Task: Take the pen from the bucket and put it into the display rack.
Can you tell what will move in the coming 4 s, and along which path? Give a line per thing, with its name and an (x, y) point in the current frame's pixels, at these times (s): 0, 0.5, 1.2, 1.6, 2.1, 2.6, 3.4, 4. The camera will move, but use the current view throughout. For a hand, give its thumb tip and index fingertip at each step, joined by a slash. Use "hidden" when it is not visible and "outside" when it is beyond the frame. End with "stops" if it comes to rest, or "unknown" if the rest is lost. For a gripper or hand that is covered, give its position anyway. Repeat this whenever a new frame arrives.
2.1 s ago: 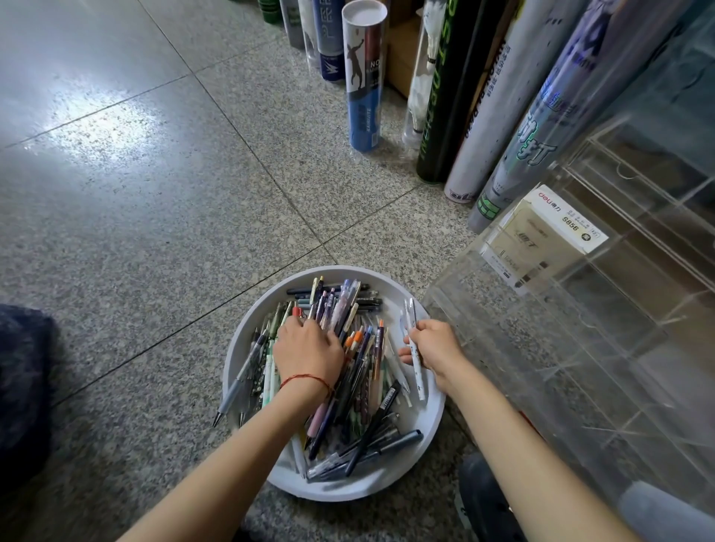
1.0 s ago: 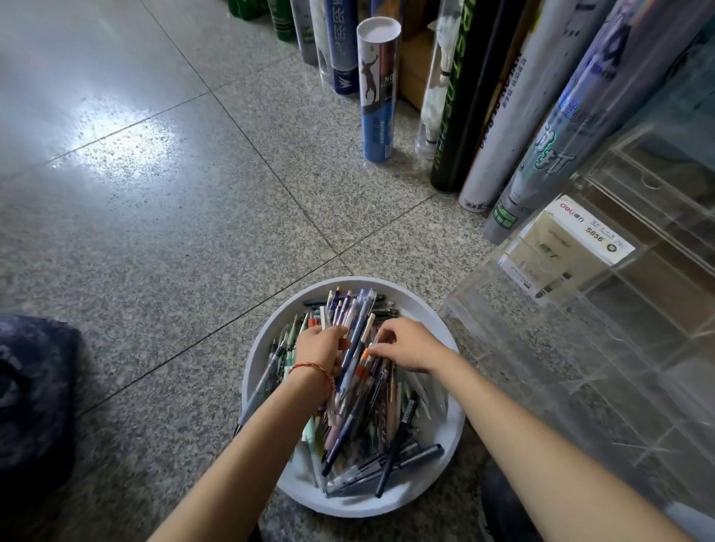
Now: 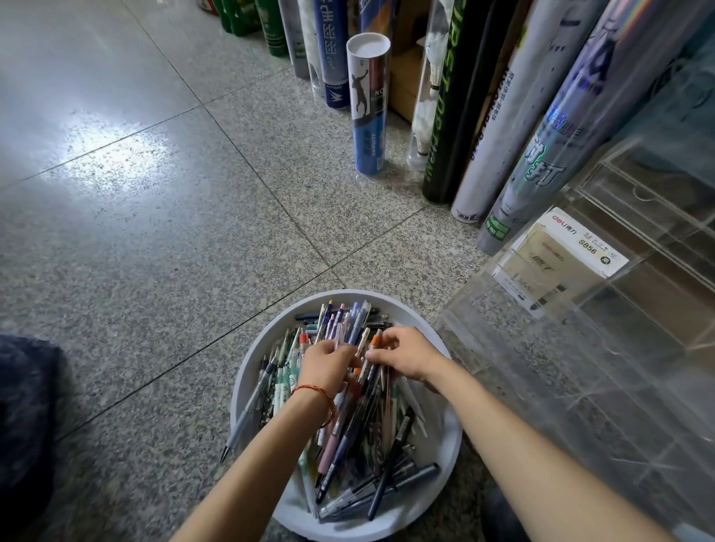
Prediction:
beige pen with dark clip: (387, 408) (380, 387) hidden hidden hidden hidden hidden hidden
pink pen with orange top: (368, 367) (375, 350) (706, 321) hidden hidden hidden hidden hidden
white patterned pen with dark clip: (340, 400) (343, 395) (538, 416) hidden hidden hidden hidden hidden
left hand: (351, 352)/(353, 358) (350, 337)/(342, 364) (649, 296)/(710, 309) unknown
right hand: (362, 354)/(369, 352) (384, 330)/(384, 325) (595, 209)/(589, 202) unknown

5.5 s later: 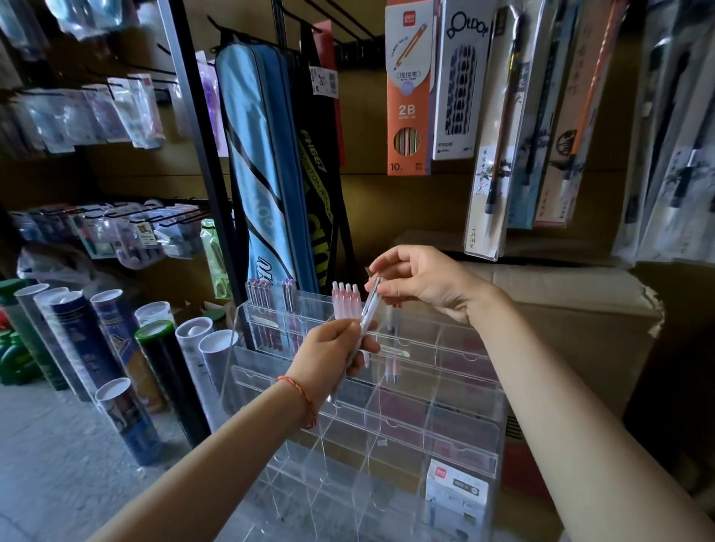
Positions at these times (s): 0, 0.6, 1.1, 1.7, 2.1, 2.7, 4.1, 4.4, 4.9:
white patterned pen with dark clip: (360, 330) (302, 336) (302, 236) (348, 247) (440, 307) (424, 337) hidden hidden hidden
left hand: (359, 322)/(380, 326) (323, 331)/(336, 330) (271, 312)/(285, 288) (311, 333)/(321, 279) (401, 356)/(422, 297) (399, 353)/(423, 299) outside outside outside
right hand: (377, 291)/(370, 274) (324, 296)/(320, 279) (336, 205)/(337, 192) (370, 213)/(368, 199) (446, 269)/(441, 258) (434, 306)/(434, 293) outside outside outside

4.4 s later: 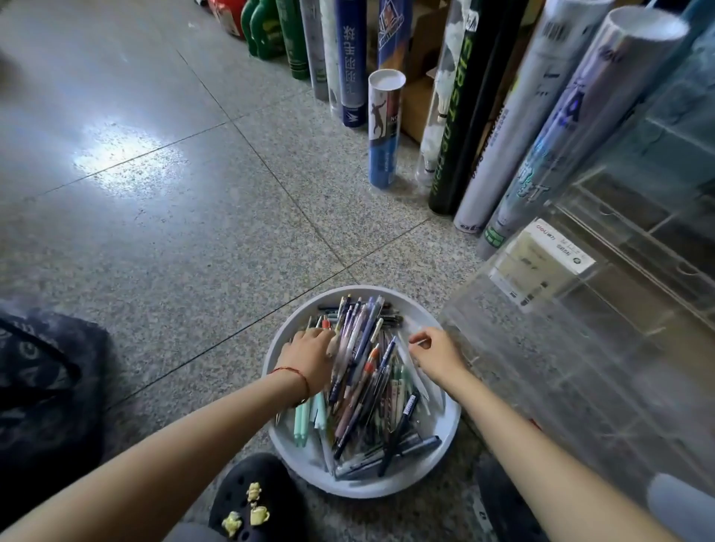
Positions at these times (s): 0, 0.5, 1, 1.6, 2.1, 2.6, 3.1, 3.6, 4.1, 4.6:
lilac pen with purple clip: hidden hidden hidden hidden (361, 303) (570, 193) hidden hidden hidden hidden
navy and cream pen with yellow top: hidden (344, 315) (341, 316) (340, 305) (323, 276) (516, 101) hidden hidden hidden hidden
left hand: (324, 350)/(334, 326) (334, 327)/(336, 317) (332, 329)/(329, 327) (338, 319)/(336, 330) (350, 282)/(341, 294) (595, 176)/(606, 172) unknown
right hand: (411, 346)/(407, 346) (361, 307)/(360, 301) (351, 309)/(357, 305) (344, 304)/(348, 304) (360, 266)/(360, 268) outside/(625, 9) unknown

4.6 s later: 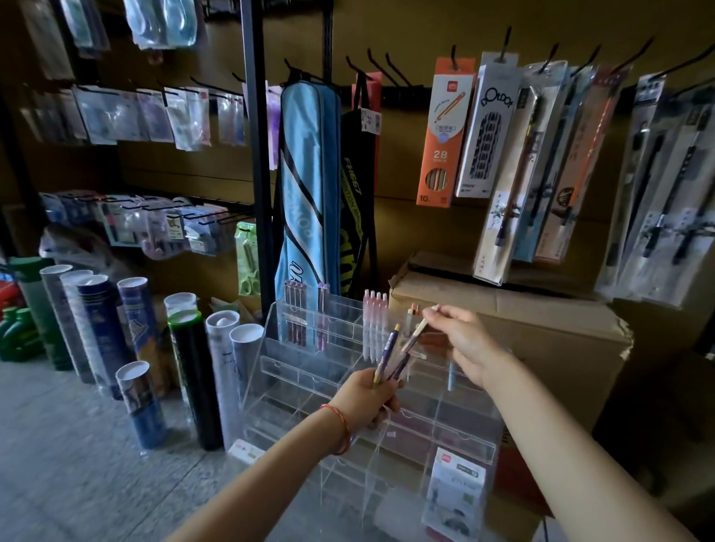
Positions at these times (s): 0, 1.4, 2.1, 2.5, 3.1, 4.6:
white pen with purple clip: (395, 374) (447, 395) (440, 411) (431, 417) stops
lilac pen with purple clip: (391, 378) (423, 386) (419, 391) (430, 390) (441, 397) (440, 403)
cream pen with pink top: (408, 344) (427, 378) (423, 382) (424, 394) (418, 393) (452, 373)
navy and cream pen with yellow top: (384, 360) (421, 375) (417, 375) (425, 382) (417, 377) (429, 383)
left hand: (394, 380)/(402, 387) (420, 399)/(432, 390) (413, 402)/(431, 386) (414, 404)/(429, 393) (425, 396)/(431, 400) (434, 389)/(442, 387)
right hand: (420, 313)/(418, 314) (447, 376)/(442, 371) (439, 379)/(433, 378) (445, 382)/(442, 385) (430, 402)/(430, 393) (448, 362)/(449, 349)

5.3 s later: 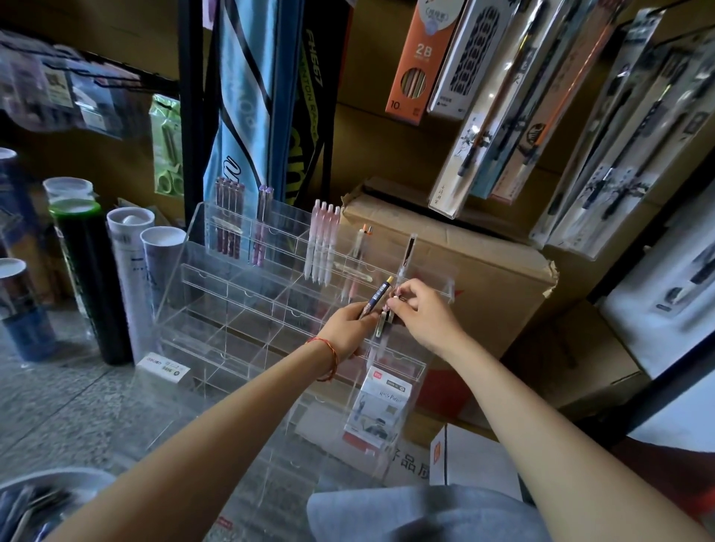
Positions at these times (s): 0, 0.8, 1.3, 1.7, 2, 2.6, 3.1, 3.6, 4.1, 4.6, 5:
navy and cream pen with yellow top: (374, 300) (373, 305) (364, 292) (385, 288) (391, 292) (431, 269) (399, 319) (395, 326) (396, 326) (404, 324) (411, 322)
left hand: (376, 311)/(385, 310) (375, 315)/(382, 304) (366, 299)/(373, 301) (377, 295)/(387, 313) (393, 304)/(385, 308) (382, 308)/(375, 286) (368, 341)/(380, 303) (367, 341)/(381, 304) (363, 343)/(382, 304) (230, 377)/(238, 334) outside
right hand: (387, 297)/(391, 298) (388, 330)/(391, 323) (385, 324)/(386, 308) (396, 271)/(378, 267) (389, 275)/(380, 271) (445, 241)/(451, 229) (393, 307)/(397, 302) (394, 336)/(387, 323) (395, 338)/(389, 326) (324, 307)/(308, 301) (136, 500)/(158, 506)

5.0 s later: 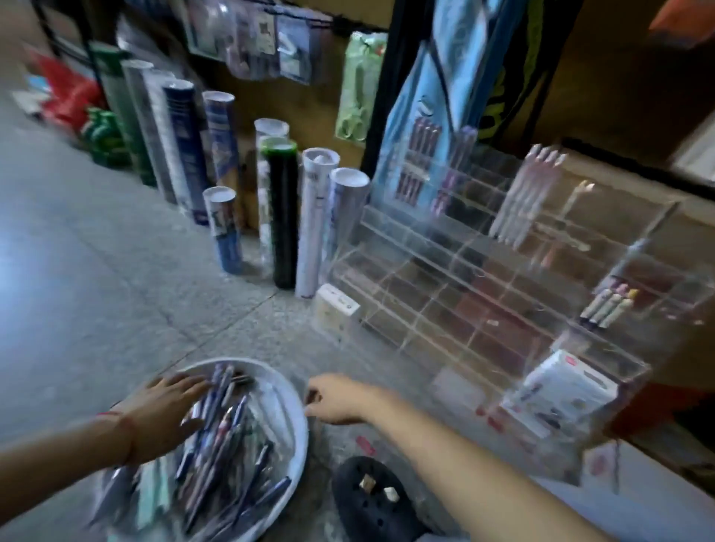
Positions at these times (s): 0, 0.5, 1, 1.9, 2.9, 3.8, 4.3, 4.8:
bunch of pink pens with orange tops: hidden (200, 458) (200, 458) hidden (193, 432) (132, 420) (130, 441) (152, 357)
left hand: (217, 405)/(210, 383) (144, 477)/(161, 446) (177, 462)/(195, 428) (185, 479)/(187, 430) (199, 417)/(197, 416) (141, 409)/(148, 411) (147, 422)/(151, 422) (175, 340)/(182, 349)
right hand: (308, 410)/(322, 420) (243, 438)/(230, 437) (229, 413)/(222, 402) (198, 441)/(212, 418) (185, 414)/(195, 414) (146, 387)/(155, 390) (157, 391)/(151, 397) (176, 306)/(182, 309)

